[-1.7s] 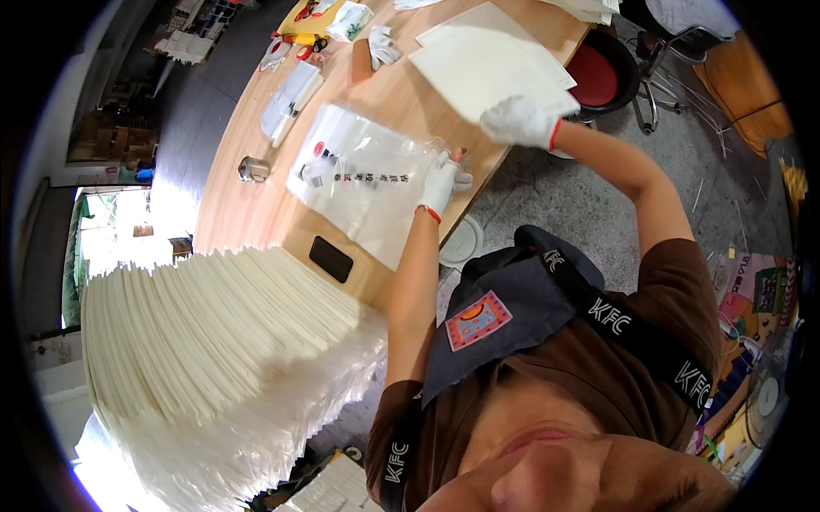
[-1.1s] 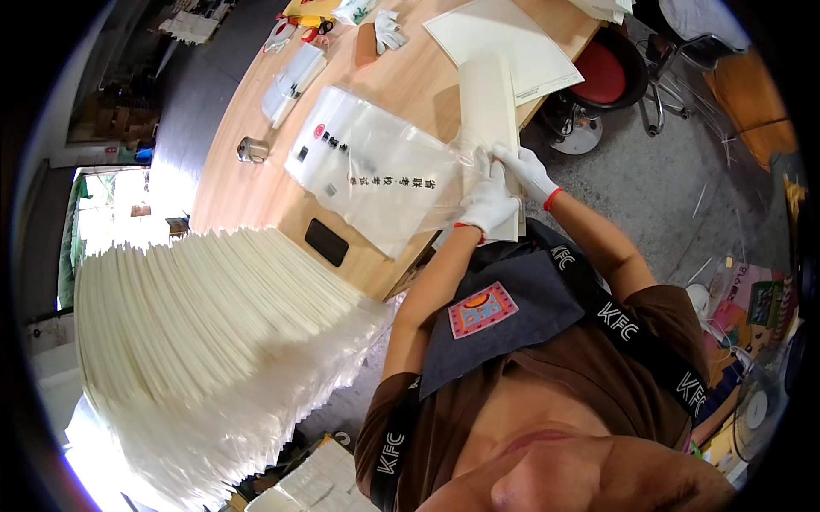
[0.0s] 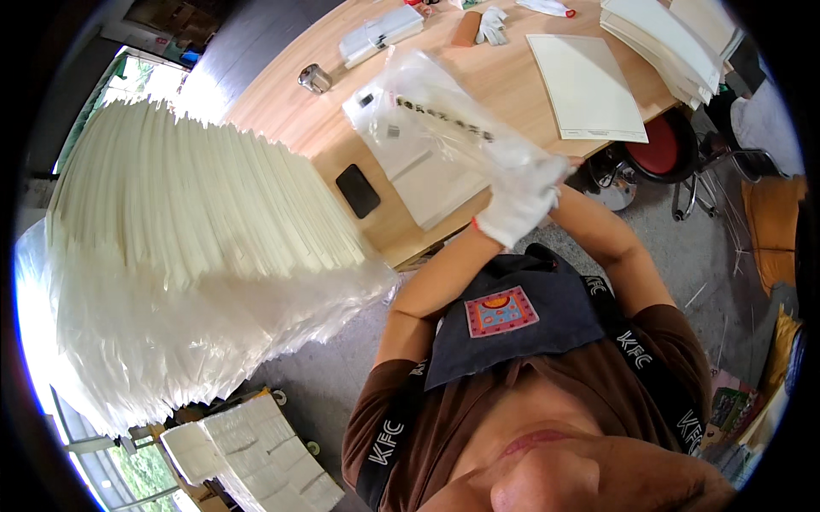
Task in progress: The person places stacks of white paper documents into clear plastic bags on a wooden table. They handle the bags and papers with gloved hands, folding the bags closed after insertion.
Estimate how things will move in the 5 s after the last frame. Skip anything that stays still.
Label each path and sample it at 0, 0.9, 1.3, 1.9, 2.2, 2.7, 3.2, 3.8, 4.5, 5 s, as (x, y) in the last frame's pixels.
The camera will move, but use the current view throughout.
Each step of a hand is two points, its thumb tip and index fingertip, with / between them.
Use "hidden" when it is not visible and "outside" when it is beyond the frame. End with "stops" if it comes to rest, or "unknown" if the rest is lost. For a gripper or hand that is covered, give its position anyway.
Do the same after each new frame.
white paper set: (471, 141) (470, 194) (464, 166) (130, 197) hidden hidden hidden hidden hidden hidden
clear printed plastic bag: (455, 132) (470, 194) (468, 177) (160, 237) (36, 300) hidden hidden hidden hidden hidden
clear printed plastic bag: hidden hidden hidden hidden (414, 181) (414, 181) (433, 135) (438, 134) (466, 140) (465, 119)
left hand: (545, 178)/(563, 167) (456, 285)/(449, 287) (430, 264)/(432, 268) unknown
right hand: (504, 175)/(499, 163) (554, 252)/(561, 250) (555, 203)/(558, 202) (312, 70)/(297, 88) (43, 178)/(58, 184) (314, 148)/(340, 160) (491, 180)/(488, 194) (459, 149)/(464, 158) (484, 178)/(484, 165) (626, 130)/(627, 139)

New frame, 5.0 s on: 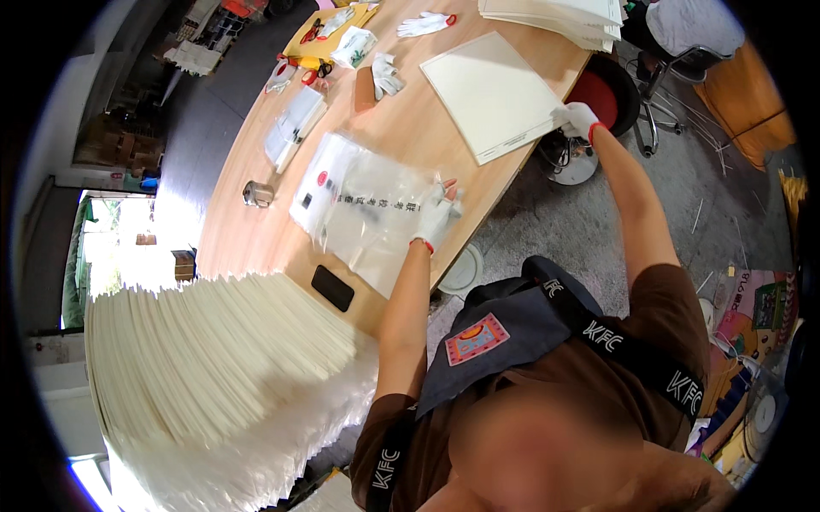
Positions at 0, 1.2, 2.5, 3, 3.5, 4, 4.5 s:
white paper set: (491, 96) (409, 227) (332, 316) (399, 268) (357, 319) (390, 287) (378, 247)
clear printed plastic bag: (378, 211) (379, 263) (303, 300) (336, 257) (371, 276) (405, 277) (398, 249)
left hand: (449, 191)/(452, 185) (356, 214)/(363, 192) (333, 243)/(322, 226) (454, 244)/(459, 231) (470, 283)/(473, 279) (443, 342)/(438, 348) (442, 338)/(436, 337)
right hand: (549, 111)/(555, 119) (508, 207)/(508, 194) (443, 238)/(441, 226) (423, 217)/(413, 206) (474, 254)/(458, 237) (532, 274)/(539, 266) (530, 252)/(540, 250)

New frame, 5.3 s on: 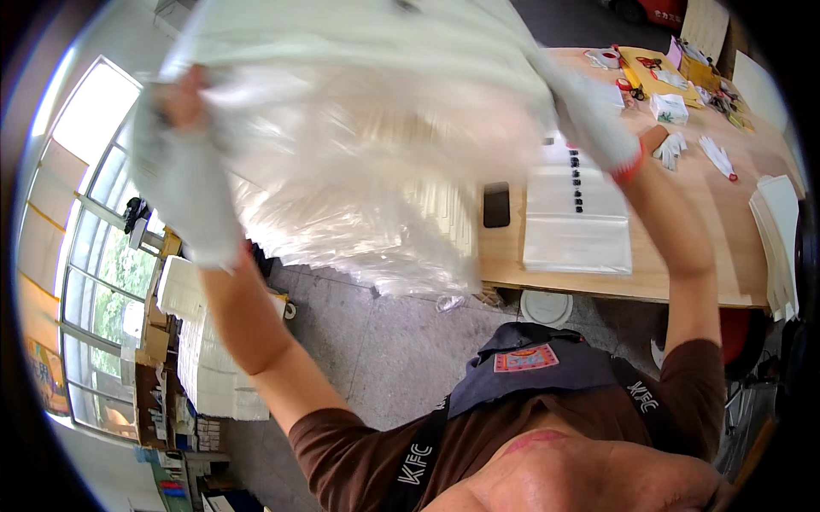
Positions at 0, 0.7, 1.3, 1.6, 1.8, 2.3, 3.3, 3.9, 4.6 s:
tall stack of bagged papers: (359, 211) (306, 170) (309, 197) (407, 180) (494, 190) (522, 181) (486, 148) (438, 92) (402, 92)
left hand: (208, 72)/(220, 79) (322, 251)/(320, 242) (397, 262)/(395, 260) (396, 266)/(392, 260) (422, 267)/(424, 259) (447, 271)/(448, 266) (451, 224)/(456, 219) (442, 151)/(441, 149) (408, 106)/(401, 110)
right hand: (533, 52)/(514, 67) (456, 135)/(458, 149) (473, 278)/(493, 255) (480, 282)/(480, 276) (494, 272)/(491, 269) (520, 259)/(521, 251) (505, 211)/(506, 205) (472, 125)/(472, 122) (439, 99)/(448, 92)

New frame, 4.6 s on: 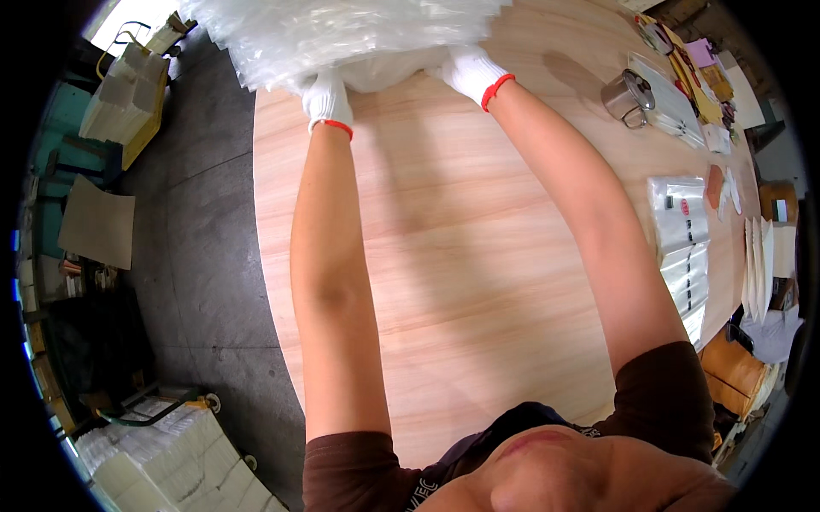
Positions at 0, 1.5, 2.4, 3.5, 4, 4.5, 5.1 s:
tall stack of bagged papers: (352, 32) outside stops
fanned stack of white papers: (757, 266) (757, 266) (757, 266) (740, 254) (724, 271) (712, 269) (742, 316)
pile of empty plastic bags: (682, 250) (682, 250) (682, 250) (682, 250) (682, 250) (682, 250) (671, 287)
left hand: (335, 65)/(302, 74) (606, 355)/(620, 340) (708, 280)/(702, 276) (716, 228)/(716, 231) (699, 239)/(698, 244) (686, 281)/(683, 261) (617, 341)/(617, 328)
right hand: (425, 49)/(429, 32) (657, 405)/(651, 405) (719, 338)/(715, 334) (736, 302)/(733, 294) (720, 328)/(718, 317) (699, 343)/(697, 335) (672, 276)/(681, 260)

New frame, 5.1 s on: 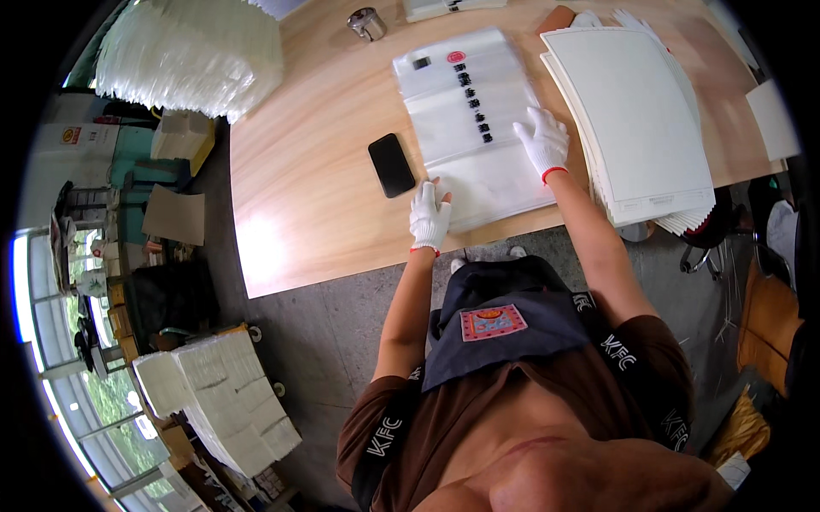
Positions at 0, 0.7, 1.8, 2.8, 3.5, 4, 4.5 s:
pile of empty plastic bags: (474, 128) (455, 141) (466, 126) stops
white paper set: hidden hidden (665, 140) (646, 211) (597, 218) (517, 277) (481, 186)
clear printed plastic bag: (474, 128) (458, 139) (485, 171) (463, 172) (457, 265) (394, 206) (466, 168)
left hand: (446, 199)/(436, 184) (470, 203)/(469, 190) (537, 213)/(556, 208) (553, 168)/(561, 163) (494, 180)/(497, 149) (475, 272)/(491, 250) (511, 230)/(527, 227)
right hand: (518, 128)/(534, 110) (534, 183)/(550, 166) (505, 178)/(506, 177) (585, 262)/(602, 231) (591, 257)/(596, 237) (545, 266)/(541, 260) (495, 222)/(502, 202)

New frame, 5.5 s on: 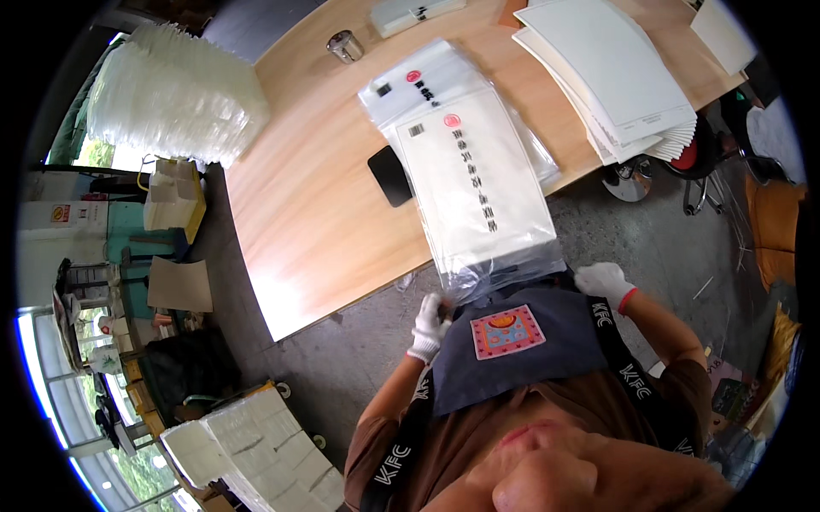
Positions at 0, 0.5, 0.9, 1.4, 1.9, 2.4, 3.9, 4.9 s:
white paper set: (474, 179) (350, 211) (327, 229) (329, 238) stops
clear printed plastic bag: (478, 192) (354, 224) (330, 236) (335, 246) stops
white paper set: hidden hidden hidden (611, 78) (611, 78) (611, 78) (588, 128) (486, 158)
clear printed plastic bag: hidden (451, 139) (451, 139) (451, 137) (457, 135) (463, 142) (488, 171) (476, 140)
left hand: (446, 303)/(444, 298) (347, 290)/(339, 282) (342, 300)/(320, 291) (486, 182)/(480, 175) (474, 169)/(476, 169) (459, 123)/(463, 119) (568, 217)/(563, 156) (531, 203)/(554, 194)
right hand: (581, 272)/(587, 274) (441, 234)/(434, 231) (405, 285)/(403, 283) (486, 240)/(482, 245) (496, 179)/(492, 188) (503, 153)/(499, 160) (570, 188)/(574, 166) (497, 187)/(496, 174)

